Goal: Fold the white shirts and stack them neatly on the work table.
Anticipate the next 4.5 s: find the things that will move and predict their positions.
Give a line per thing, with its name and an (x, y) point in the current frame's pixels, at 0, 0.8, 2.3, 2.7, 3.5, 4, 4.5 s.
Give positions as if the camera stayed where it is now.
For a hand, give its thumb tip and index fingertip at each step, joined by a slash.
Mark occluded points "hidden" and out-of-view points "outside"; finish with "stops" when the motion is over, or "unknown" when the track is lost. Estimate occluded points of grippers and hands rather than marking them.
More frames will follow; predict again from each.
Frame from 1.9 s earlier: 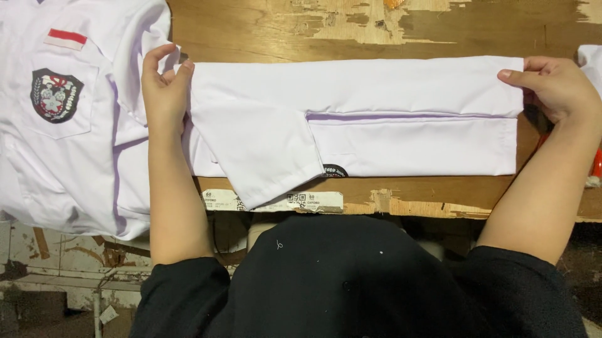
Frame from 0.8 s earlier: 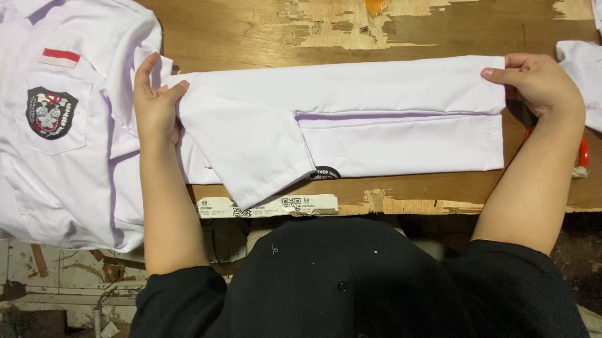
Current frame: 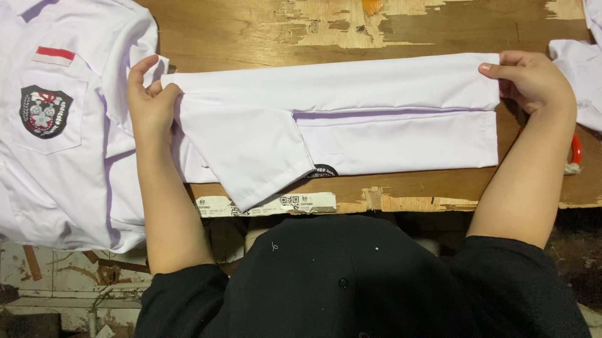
white uniform shirt with badge: (335, 119) (334, 119) (329, 119) (322, 119) (324, 118) (331, 116) (333, 109)
left hand: (174, 95)/(158, 61) (178, 80)/(154, 63) (152, 75)/(141, 64) (97, 71)/(84, 57) (165, 76)/(164, 80) (174, 71)/(176, 68) (169, 70)/(168, 55)
right hand: (479, 70)/(501, 73) (479, 67)/(499, 75) (480, 58)/(482, 67) (481, 58)/(486, 65) (491, 47)/(499, 52) (487, 55)/(499, 48) (501, 43)/(512, 25)

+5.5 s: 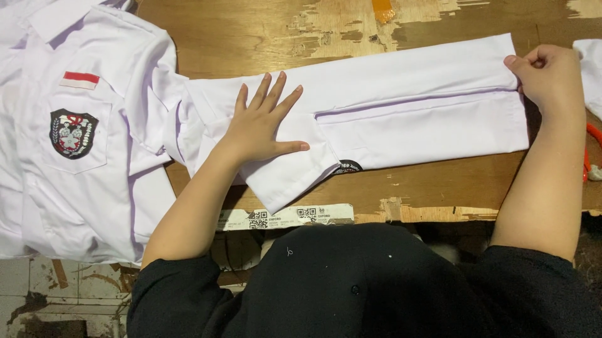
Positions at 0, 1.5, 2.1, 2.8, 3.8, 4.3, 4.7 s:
white uniform shirt with badge: (348, 115) (365, 106) (364, 106) (363, 107) (373, 111) (363, 113) (363, 114)
left hand: (307, 147)/(300, 88) (273, 167)/(298, 112) (256, 105)/(265, 114) (271, 100)/(249, 112) (309, 106)/(293, 86) (242, 75)/(244, 79) (239, 75)/(236, 82)
right hand: (509, 59)/(522, 76) (348, 104)/(342, 105) (349, 97)/(346, 92) (341, 105)/(346, 84) (332, 139)/(324, 105) (504, 35)/(504, 28) (497, 44)/(514, 40)

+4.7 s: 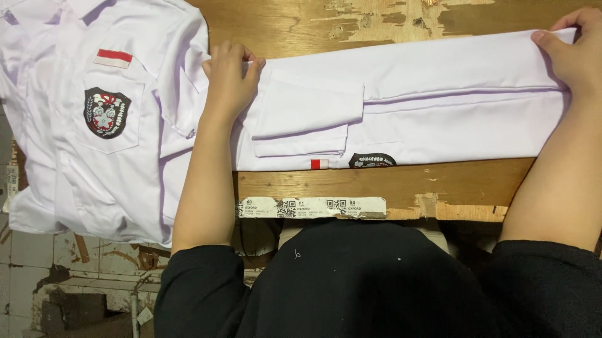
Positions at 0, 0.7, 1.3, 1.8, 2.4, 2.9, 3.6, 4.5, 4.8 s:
white uniform shirt with badge: (384, 105) (386, 107) (381, 110) (388, 102) (387, 100) (389, 100) (394, 101) (400, 103) (402, 105)
left hand: (258, 60)/(254, 67) (358, 127)/(356, 82) (315, 95)/(295, 60) (256, 71)/(236, 57) (220, 63)/(220, 72) (222, 71)/(226, 68) (227, 70)/(229, 69) (233, 75)/(241, 70) (234, 75)/(241, 70)
right hand: (536, 33)/(557, 29) (544, 56)/(582, 70) (540, 63)/(572, 76) (558, 40)/(572, 66) (561, 35)/(573, 49) (560, 34)/(570, 48) (566, 33)/(574, 54) (574, 39)/(584, 63) (576, 38)/(586, 63)

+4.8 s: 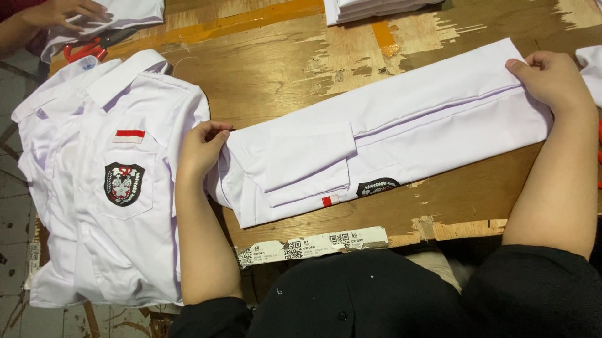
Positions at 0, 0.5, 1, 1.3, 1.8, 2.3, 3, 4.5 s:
white uniform shirt with badge: (374, 136) (374, 135) (373, 133) (376, 133) (376, 133) (375, 133) (374, 122) (345, 120)
left hand: (225, 132)/(230, 127) (227, 128)/(230, 128) (229, 129)/(232, 129) (227, 134)/(232, 133) (228, 136)/(234, 134) (220, 141)/(231, 125) (212, 119)/(215, 107) (404, 129)/(390, 89)
right hand: (508, 61)/(523, 80) (509, 61)/(522, 78) (508, 61)/(522, 78) (509, 61)/(524, 79) (508, 61)/(523, 78) (509, 61)/(522, 78) (510, 56)/(521, 64) (480, 66)/(519, 78)

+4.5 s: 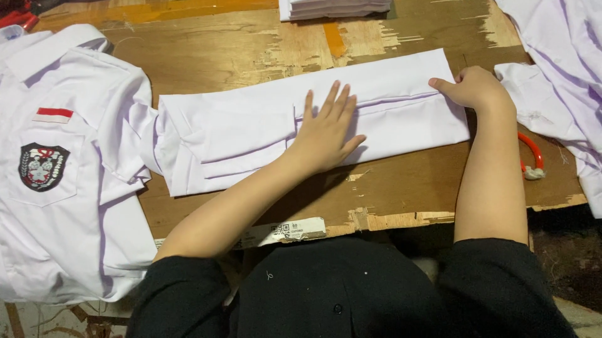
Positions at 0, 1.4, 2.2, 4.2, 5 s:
white uniform shirt with badge: (310, 122) (261, 126) (258, 123) (293, 104) (288, 112)
left hand: (363, 135)/(352, 96) (382, 153)/(371, 141) (322, 68)/(321, 62) (262, 43)/(249, 11) (276, 220)/(296, 202)
right hand: (432, 81)/(462, 95) (343, 102)/(338, 87) (349, 102)/(350, 72) (347, 192)/(346, 162) (354, 210)/(346, 168)

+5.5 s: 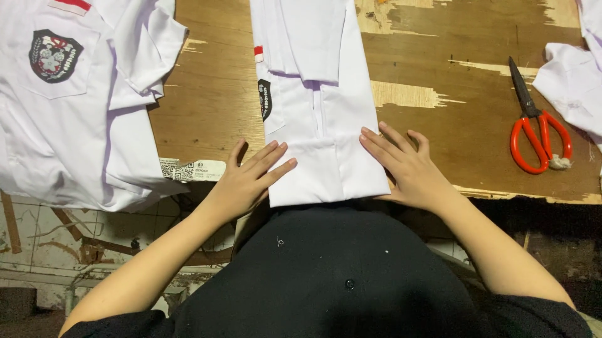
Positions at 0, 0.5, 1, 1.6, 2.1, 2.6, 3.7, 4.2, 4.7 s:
white uniform shirt with badge: (315, 89) (318, 99) (317, 106) (323, 47) (321, 75) (321, 77) (320, 79) stops
left hand: (272, 184)/(293, 162) (270, 199)/(291, 176) (258, 196)/(283, 188) (252, 1)/(259, 8) (258, 32)/outside (304, 3)/(306, 16) outside/(301, 12) (301, 14)/(304, 17) (308, 6)/(313, 8)
right hand: (370, 203)/(362, 142) (380, 175)/(367, 154) (395, 179)/(373, 173) (380, 13)/(374, 21) (361, 39)/(369, 29) (319, 2)/(319, 12) (316, 4)/(314, 9) (316, 13)/(312, 10) (321, 12)/(320, 15)

